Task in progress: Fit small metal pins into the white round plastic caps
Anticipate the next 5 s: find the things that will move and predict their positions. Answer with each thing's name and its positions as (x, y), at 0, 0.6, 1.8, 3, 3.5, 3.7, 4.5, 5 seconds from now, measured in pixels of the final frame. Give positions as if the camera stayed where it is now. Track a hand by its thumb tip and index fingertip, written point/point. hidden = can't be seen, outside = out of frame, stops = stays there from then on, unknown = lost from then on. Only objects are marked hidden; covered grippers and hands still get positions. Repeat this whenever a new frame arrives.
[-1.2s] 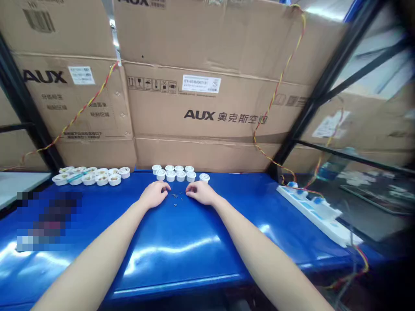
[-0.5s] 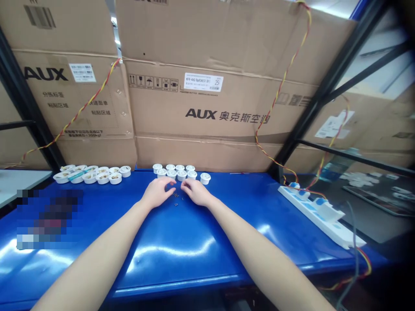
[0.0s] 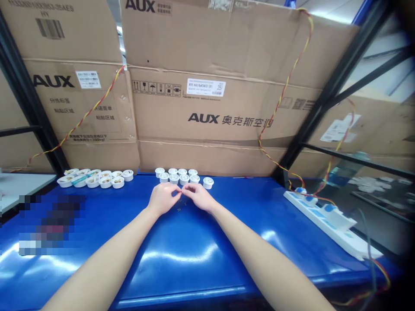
white round plastic cap: (208, 182) (206, 181) (175, 186) (181, 189) (198, 185) (210, 188) (217, 187) (217, 187)
white round plastic cap: (164, 177) (164, 177) (164, 177) (164, 177) (164, 177) (163, 178) (170, 191) (170, 190)
left hand: (180, 192)/(180, 192) (175, 188)/(177, 189) (176, 191)/(176, 180) (184, 196)/(184, 185) (170, 188)/(172, 176) (166, 187)/(163, 180) (175, 196)/(176, 183) (183, 194)/(183, 196)
right hand: (182, 190)/(181, 193) (205, 183)/(204, 185) (187, 186)/(186, 187) (182, 192)/(181, 186) (194, 188)/(194, 179) (206, 189)/(210, 183) (187, 205)/(184, 204) (183, 194)/(184, 196)

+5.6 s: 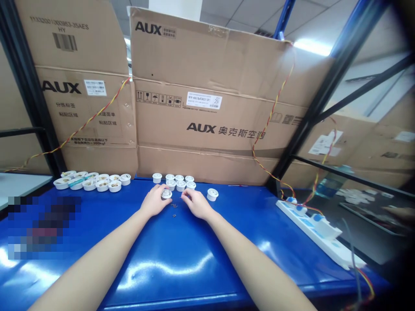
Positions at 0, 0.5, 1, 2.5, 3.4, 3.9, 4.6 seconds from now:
white round plastic cap: (167, 194) (175, 196) (177, 198) (178, 197) (207, 194) hidden hidden
white round plastic cap: (191, 186) (191, 186) (191, 186) (191, 186) (191, 186) (193, 189) (168, 187)
left hand: (170, 199)/(170, 190) (173, 203)/(180, 189) (179, 204)/(182, 194) (182, 206)/(180, 187) (172, 195)/(170, 182) (167, 196)/(170, 189) (174, 194)/(170, 184)
right hand: (182, 195)/(182, 199) (181, 194)/(180, 196) (180, 196)/(179, 198) (181, 199)/(177, 193) (203, 191)/(208, 189) (192, 195)/(194, 189) (188, 190)/(188, 184)

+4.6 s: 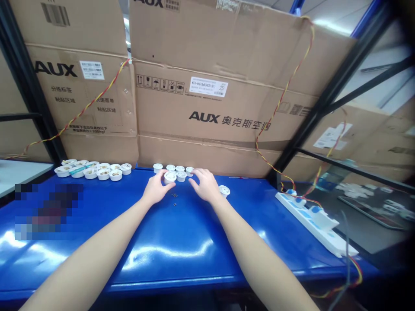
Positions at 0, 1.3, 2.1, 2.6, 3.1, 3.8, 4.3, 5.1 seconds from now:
white round plastic cap: (170, 177) (168, 180) (175, 183) (176, 184) (178, 182) (201, 184) (206, 185) (206, 185)
left hand: (176, 184)/(172, 174) (173, 185)/(169, 176) (173, 188)/(179, 179) (177, 189)/(180, 178) (182, 190)/(182, 178) (172, 185)/(170, 173) (170, 185)/(168, 181) (171, 188)/(175, 173)
right hand: (190, 181)/(190, 176) (180, 198)/(178, 199) (182, 185)/(182, 187) (182, 183)/(183, 185) (183, 181)/(181, 178) (199, 184)/(201, 182) (180, 196)/(176, 194) (179, 196)/(178, 196)

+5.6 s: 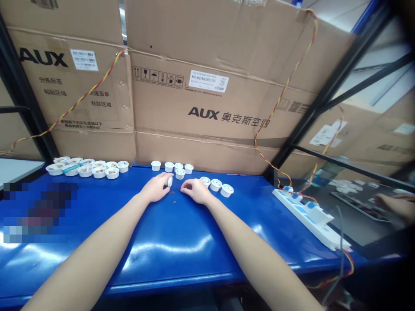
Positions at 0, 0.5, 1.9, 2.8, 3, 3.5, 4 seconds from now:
white round plastic cap: (169, 181) (176, 180) (179, 182) (184, 177) (193, 181) (205, 180) (205, 180)
white round plastic cap: (180, 174) (180, 174) (180, 174) (180, 174) (180, 174) (179, 174) (169, 180)
left hand: (169, 187)/(175, 175) (179, 185)/(178, 176) (180, 186)/(181, 178) (178, 187)/(178, 173) (170, 182)/(169, 176) (167, 183)/(171, 179) (166, 184)/(173, 177)
right hand: (181, 189)/(181, 191) (180, 179)/(180, 180) (178, 183)/(183, 180) (180, 184)/(183, 170) (188, 183)/(190, 177) (181, 186)/(180, 169) (180, 190)/(176, 188)

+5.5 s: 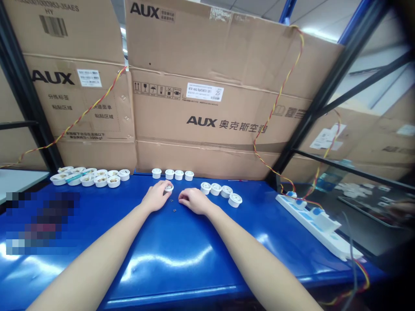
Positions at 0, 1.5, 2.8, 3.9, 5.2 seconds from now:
white round plastic cap: (169, 187) (167, 188) (179, 189) hidden (208, 187)
white round plastic cap: (189, 175) (189, 175) (189, 175) (189, 175) (170, 188)
right hand: (180, 201)/(179, 202) (181, 190)/(179, 193) (173, 196)/(177, 182) (191, 185)/(193, 174) (173, 201)/(171, 202)

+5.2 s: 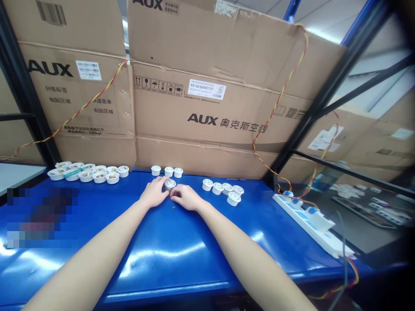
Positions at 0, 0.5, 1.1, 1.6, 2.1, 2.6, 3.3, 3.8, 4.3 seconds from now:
left hand: (168, 190)/(171, 179) (169, 187)/(173, 182) (174, 186)/(173, 188) (163, 185)/(171, 180) (167, 186)/(168, 181) (168, 186)/(168, 178) (173, 191)/(176, 181) (175, 194)/(178, 181) (175, 194)/(177, 178)
right hand: (172, 198)/(170, 198) (174, 191)/(174, 195) (175, 185)/(174, 188) (178, 187)/(176, 189) (170, 193)/(167, 193) (173, 194)/(171, 194) (177, 181)/(176, 181) (175, 183)/(175, 185) (175, 184)/(174, 185)

